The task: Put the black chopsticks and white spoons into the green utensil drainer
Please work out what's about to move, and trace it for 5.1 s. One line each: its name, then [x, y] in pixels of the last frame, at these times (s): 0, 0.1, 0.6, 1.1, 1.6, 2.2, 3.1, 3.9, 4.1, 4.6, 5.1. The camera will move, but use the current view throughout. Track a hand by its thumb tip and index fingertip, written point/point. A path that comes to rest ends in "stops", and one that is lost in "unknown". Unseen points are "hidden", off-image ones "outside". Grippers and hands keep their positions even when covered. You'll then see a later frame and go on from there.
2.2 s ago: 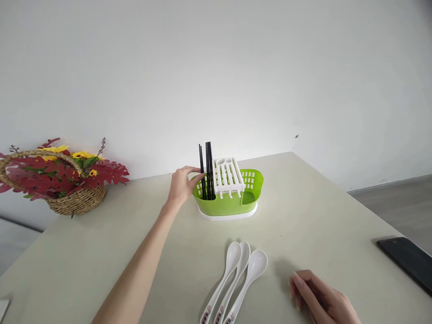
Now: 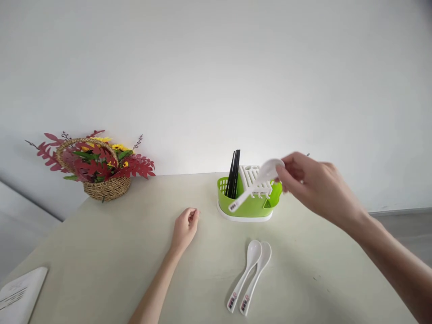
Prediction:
white plastic spoon: [254, 185] [247, 166] [222, 178] [221, 180] stops
white plastic spoon: [257, 275] [257, 275] [257, 275] [257, 275] [257, 275] [257, 275] [273, 287] [234, 179] [229, 184] [224, 187] [220, 190]
right hand: [278, 169]/[281, 178] [266, 154]/[268, 159] [229, 176]/[229, 179] [221, 184]/[217, 181] [215, 177]/[218, 176] [274, 273]/[266, 270] [273, 262]/[281, 268] [249, 167]/[244, 169] [240, 175]/[238, 181] [233, 186]/[230, 190] [221, 189]/[221, 187]

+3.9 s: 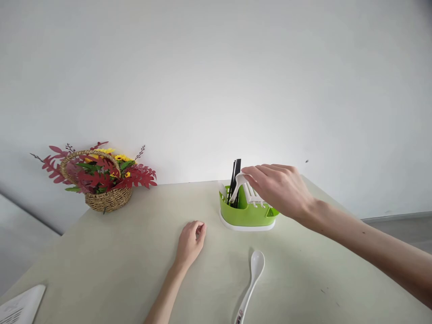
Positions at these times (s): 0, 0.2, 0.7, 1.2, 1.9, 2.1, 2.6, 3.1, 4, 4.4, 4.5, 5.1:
white plastic spoon: [237, 188] [232, 193] [227, 196] [223, 199] stops
white plastic spoon: [252, 284] [252, 284] [252, 284] [252, 284] [254, 289] [252, 286] [252, 287] [237, 208] [231, 204] [290, 184] stops
green utensil drainer: [250, 206] [250, 206] [250, 206] [250, 206] [250, 206] [250, 206] [250, 206] [250, 206] [250, 206] [250, 206] [250, 206] [262, 201]
right hand: [252, 176]/[247, 178] [243, 184]/[241, 190] [236, 195]/[233, 199] [224, 198]/[224, 196] [255, 262]/[261, 271] [269, 255]/[266, 256] [254, 263]/[259, 268] [253, 194]/[248, 195] [241, 200]/[238, 208] [238, 207]/[234, 202] [240, 207]/[235, 193] [257, 201]/[255, 176]

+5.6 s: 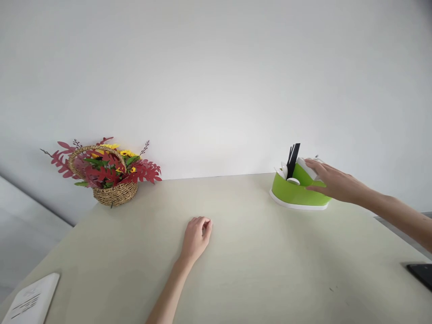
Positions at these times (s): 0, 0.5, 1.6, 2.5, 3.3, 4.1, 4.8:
green utensil drainer: [303, 186] [311, 187] [315, 183] stops
right hand: [305, 184]/[304, 163] [312, 192]/[311, 169] [264, 219]/[260, 221] [264, 219]/[260, 221] [269, 213]/[266, 215] [285, 210]/[283, 209] [283, 212]/[280, 211]

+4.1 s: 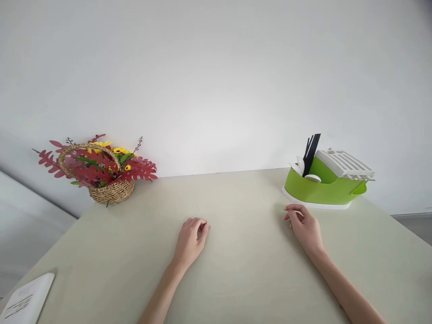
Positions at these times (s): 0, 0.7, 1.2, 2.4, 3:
right hand: [288, 211]/[286, 210] [286, 213]/[283, 211] [286, 212]/[283, 211] [328, 208]/[364, 195] [319, 208]/[349, 194]

